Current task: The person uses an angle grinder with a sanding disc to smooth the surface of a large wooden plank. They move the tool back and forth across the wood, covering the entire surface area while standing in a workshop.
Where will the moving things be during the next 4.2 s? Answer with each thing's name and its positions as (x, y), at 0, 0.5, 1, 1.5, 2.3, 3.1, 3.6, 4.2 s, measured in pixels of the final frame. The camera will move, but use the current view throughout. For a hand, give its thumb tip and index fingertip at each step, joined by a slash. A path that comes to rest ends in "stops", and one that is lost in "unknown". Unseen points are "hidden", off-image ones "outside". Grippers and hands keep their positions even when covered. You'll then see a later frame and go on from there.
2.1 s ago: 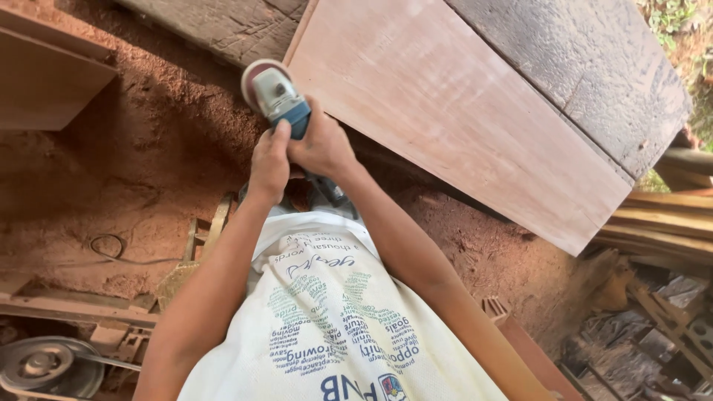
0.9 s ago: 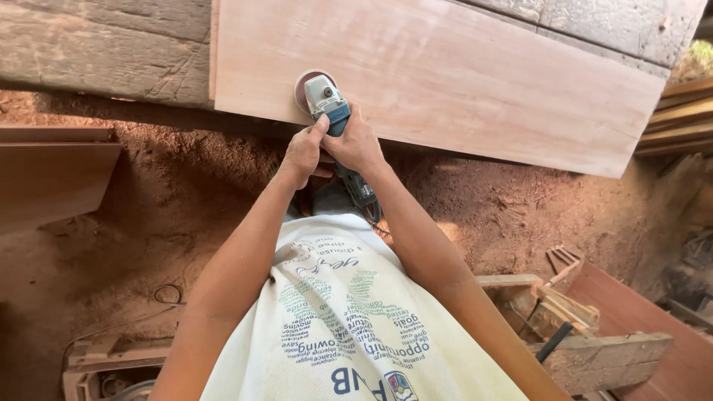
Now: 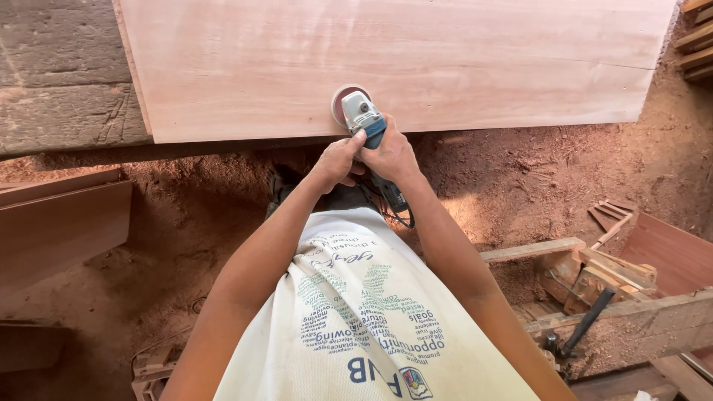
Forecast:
blue and silver angle grinder with sanding disc: (371, 131) (415, 125) (469, 123) (550, 124) (443, 110) (342, 99) (291, 96) (248, 97)
left hand: (362, 132)/(368, 146) (401, 127)/(394, 146) (312, 115)/(294, 103) (263, 139)/(219, 113) (427, 121)/(409, 131) (336, 97)/(346, 111) (280, 99)/(299, 106) (234, 102)/(260, 105)
right hand: (356, 141)/(380, 114) (399, 135)/(423, 113) (451, 130)/(478, 113) (539, 116)/(553, 113) (427, 114)/(450, 101) (327, 109)/(347, 85) (278, 112)/(297, 83) (234, 115)/(247, 75)

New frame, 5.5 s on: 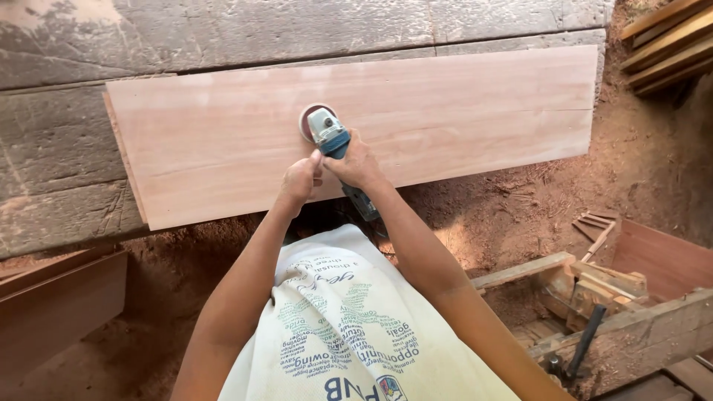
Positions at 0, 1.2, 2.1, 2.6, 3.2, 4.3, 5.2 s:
blue and silver angle grinder with sanding disc: (335, 146) (516, 120) (473, 128) (408, 126) (343, 123) (275, 122) (287, 115)
left hand: (315, 152)/(324, 165) (297, 176)/(236, 147) (373, 167)/(351, 147) (409, 129)/(399, 149) (340, 117)/(343, 138) (265, 121)/(282, 131) (277, 112)/(291, 127)
right hand: (323, 157)/(345, 130) (502, 124)/(509, 117) (460, 129)/(470, 121) (392, 130)/(412, 120) (329, 131)/(351, 114) (258, 135)/(279, 107) (270, 128)/(294, 101)

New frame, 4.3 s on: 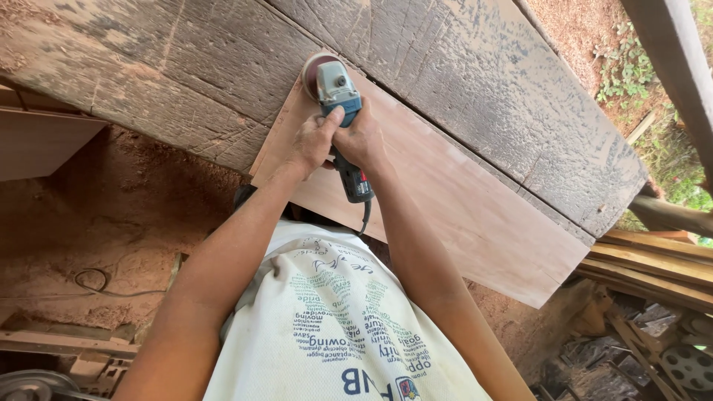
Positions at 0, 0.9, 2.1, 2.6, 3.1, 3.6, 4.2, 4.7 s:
blue and silver angle grinder with sanding disc: (342, 114) (352, 112) (449, 169) (492, 199) (541, 230) (498, 224) (484, 215) (466, 194)
left hand: (340, 110)/(337, 121) (350, 107)/(345, 122) (454, 166)/(434, 176) (494, 197)/(469, 206) (416, 171)/(401, 176) (500, 225)/(470, 229) (496, 210)/(471, 216) (472, 187)/(453, 197)
right hand: (324, 117)/(351, 101) (333, 115)/(362, 102) (442, 171)/(455, 163) (485, 198)/(494, 194) (542, 222)/(537, 221) (494, 227)/(489, 222) (481, 216)/(483, 209) (458, 198)/(467, 184)

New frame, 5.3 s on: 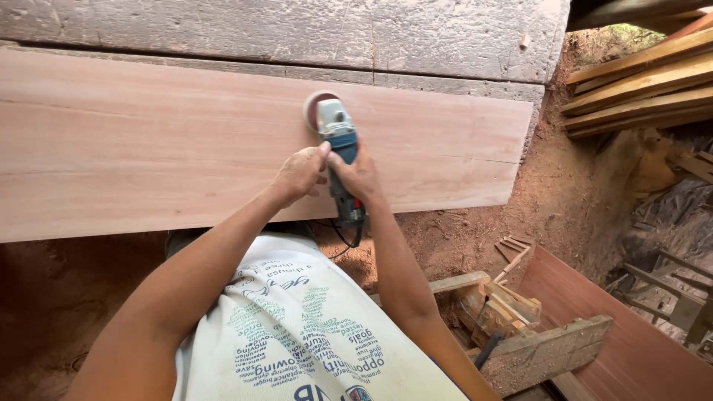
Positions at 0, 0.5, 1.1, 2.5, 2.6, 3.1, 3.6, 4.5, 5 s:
blue and silver angle grinder with sanding disc: (342, 146) (457, 152) (304, 150) (116, 153) (105, 152) (53, 156) (57, 156) (192, 152) (124, 163)
left hand: (321, 143)/(326, 159) (283, 151)/(284, 164) (295, 148)/(296, 171) (84, 154)/(133, 167) (74, 154)/(125, 167) (17, 162)/(79, 166) (10, 158)/(74, 161) (166, 148)/(189, 167) (97, 165)/(139, 181)
right hand: (327, 155)/(343, 133) (453, 148)/(458, 142) (298, 159)/(310, 144) (113, 174)/(129, 130) (97, 174)/(116, 128) (39, 180)/(62, 130) (43, 179)/(73, 125) (182, 164)/(199, 136) (112, 183)/(132, 142)

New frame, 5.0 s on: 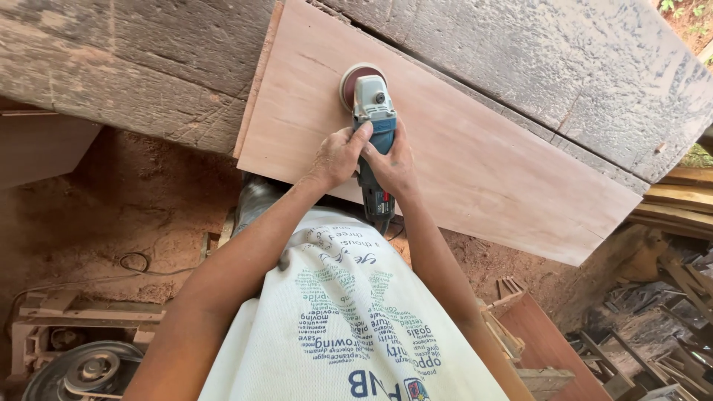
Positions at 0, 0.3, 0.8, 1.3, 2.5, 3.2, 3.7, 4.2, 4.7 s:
blue and silver angle grinder with sanding disc: (377, 130) (352, 123) (303, 110) (391, 112) (395, 138) (338, 121) (290, 114) (413, 143) (484, 166)
left hand: (368, 126)/(367, 146) (342, 120)/(350, 134) (282, 110)/(299, 115) (384, 100)/(379, 123) (393, 138)/(384, 147) (330, 122)/(336, 133) (276, 116)/(293, 124) (390, 140)/(379, 143) (293, 166)/(265, 138)
right hand: (363, 143)/(385, 114) (338, 137)/(364, 101) (290, 132)/(319, 81) (376, 122)/(400, 94) (389, 150)/(405, 123) (327, 135)/(351, 101) (281, 136)/(307, 85) (399, 148)/(417, 130) (478, 167)/(482, 160)

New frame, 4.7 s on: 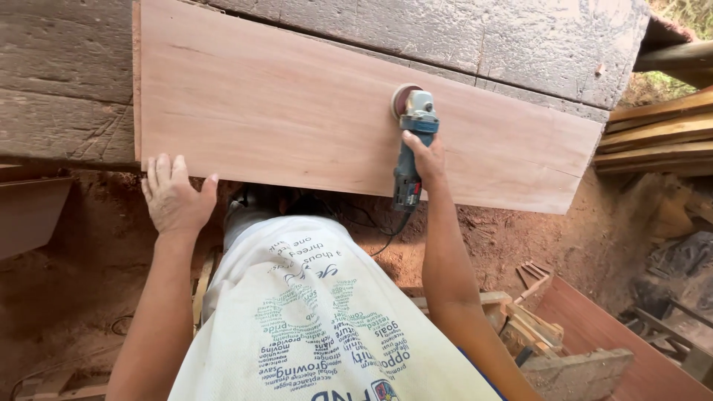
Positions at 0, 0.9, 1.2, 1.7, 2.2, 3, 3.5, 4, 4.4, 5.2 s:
blue and silver angle grinder with sanding disc: (416, 135) (324, 154) (268, 151) (211, 146) (161, 141) (235, 155) (266, 172) (300, 193) (213, 183) (109, 178)
left hand: (216, 177)/(181, 155) (320, 146)/(316, 164) (259, 144)/(267, 162) (194, 142)/(215, 159) (141, 140)/(165, 147) (222, 148)/(238, 163) (258, 167)/(265, 181) (296, 186)/(295, 196) (197, 181)/(212, 191) (91, 183)/(125, 185)
right hand: (407, 136)/(415, 130) (319, 156)/(328, 145) (263, 154)/(279, 132) (205, 159)/(222, 134) (150, 157)/(177, 122) (220, 164)/(248, 137) (252, 181)/(278, 154) (295, 193)/(311, 182) (202, 193)/(225, 164) (98, 198)/(133, 153)

